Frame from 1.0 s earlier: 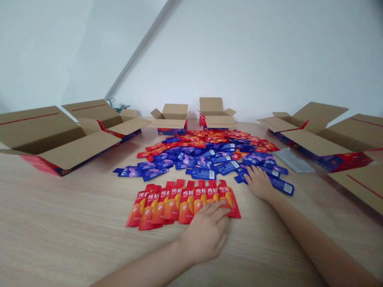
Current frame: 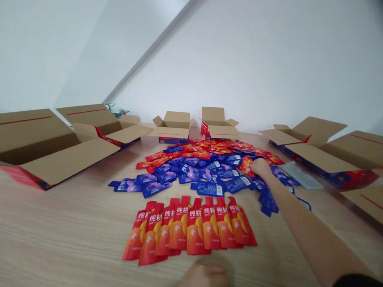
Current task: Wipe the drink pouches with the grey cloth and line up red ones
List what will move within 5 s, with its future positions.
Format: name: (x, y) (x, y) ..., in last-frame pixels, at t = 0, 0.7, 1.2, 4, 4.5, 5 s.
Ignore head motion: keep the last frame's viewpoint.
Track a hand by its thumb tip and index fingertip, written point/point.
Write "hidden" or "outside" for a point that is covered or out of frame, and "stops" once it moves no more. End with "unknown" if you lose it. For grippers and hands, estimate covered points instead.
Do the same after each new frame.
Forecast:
red drink pouch: (246, 165) outside (293, 276) (250, 216) stops
red drink pouch: (250, 170) outside outside (276, 220) (323, 280) (267, 216)
right hand: (246, 159)/(248, 155) (272, 272)/outside outside (293, 208)/(278, 217) (344, 277)/(316, 260) (284, 231)/(267, 221)

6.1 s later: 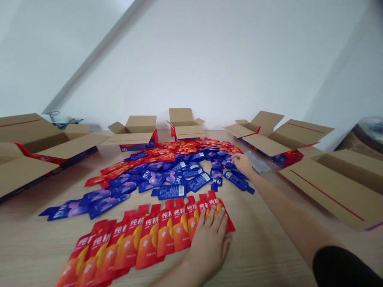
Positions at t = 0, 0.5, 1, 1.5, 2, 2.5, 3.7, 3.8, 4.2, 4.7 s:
red drink pouch: (236, 151) (228, 148) (229, 148) (231, 147) (235, 149) (274, 217) (226, 209) (225, 209) (228, 206) (226, 203)
red drink pouch: hidden hidden hidden hidden hidden (291, 218) (289, 226) (289, 226) (279, 219) (287, 230)
left hand: (233, 239)/(229, 216) (226, 230)/(227, 217) (229, 237)/(227, 217) (225, 235)/(228, 218) (230, 239)/(228, 217) (230, 237)/(229, 216) (228, 241)/(227, 221) (226, 238)/(224, 219) (244, 242)/(244, 222) (247, 247)/(242, 223)
right hand: (229, 160)/(229, 158) (226, 152)/(227, 150) unknown

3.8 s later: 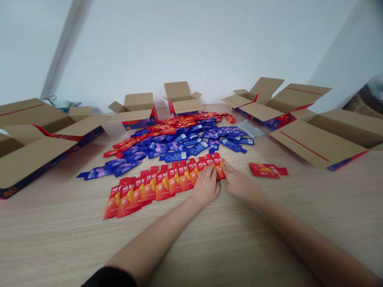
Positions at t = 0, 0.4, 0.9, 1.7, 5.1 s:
red drink pouch: (267, 171) (262, 169) (267, 174) (227, 165) (232, 161)
left hand: (218, 182)/(218, 171) (232, 183)/(233, 172) (234, 187)/(232, 173) (233, 187)/(231, 174) (236, 183)/(239, 171)
right hand: (229, 180)/(220, 164) (264, 173)/(262, 163) (258, 179)/(266, 169) (236, 178)/(228, 164) (275, 172)/(266, 166)

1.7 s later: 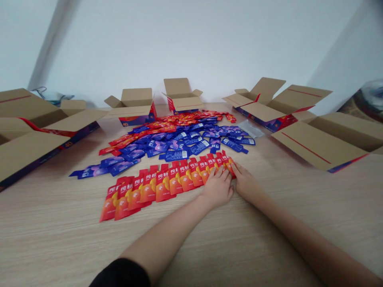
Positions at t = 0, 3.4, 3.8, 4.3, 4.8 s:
red drink pouch: (229, 165) (234, 161) (238, 161) stops
red drink pouch: hidden (268, 167) (244, 167) (244, 164) (247, 163)
left hand: (235, 187)/(232, 175) (238, 184)/(241, 171) (240, 184)/(240, 171) (240, 183)/(240, 170) (253, 184)/(254, 172)
right hand: (237, 178)/(230, 164) (277, 173)/(268, 167) (244, 169)/(240, 166) (252, 164)/(246, 156) unknown

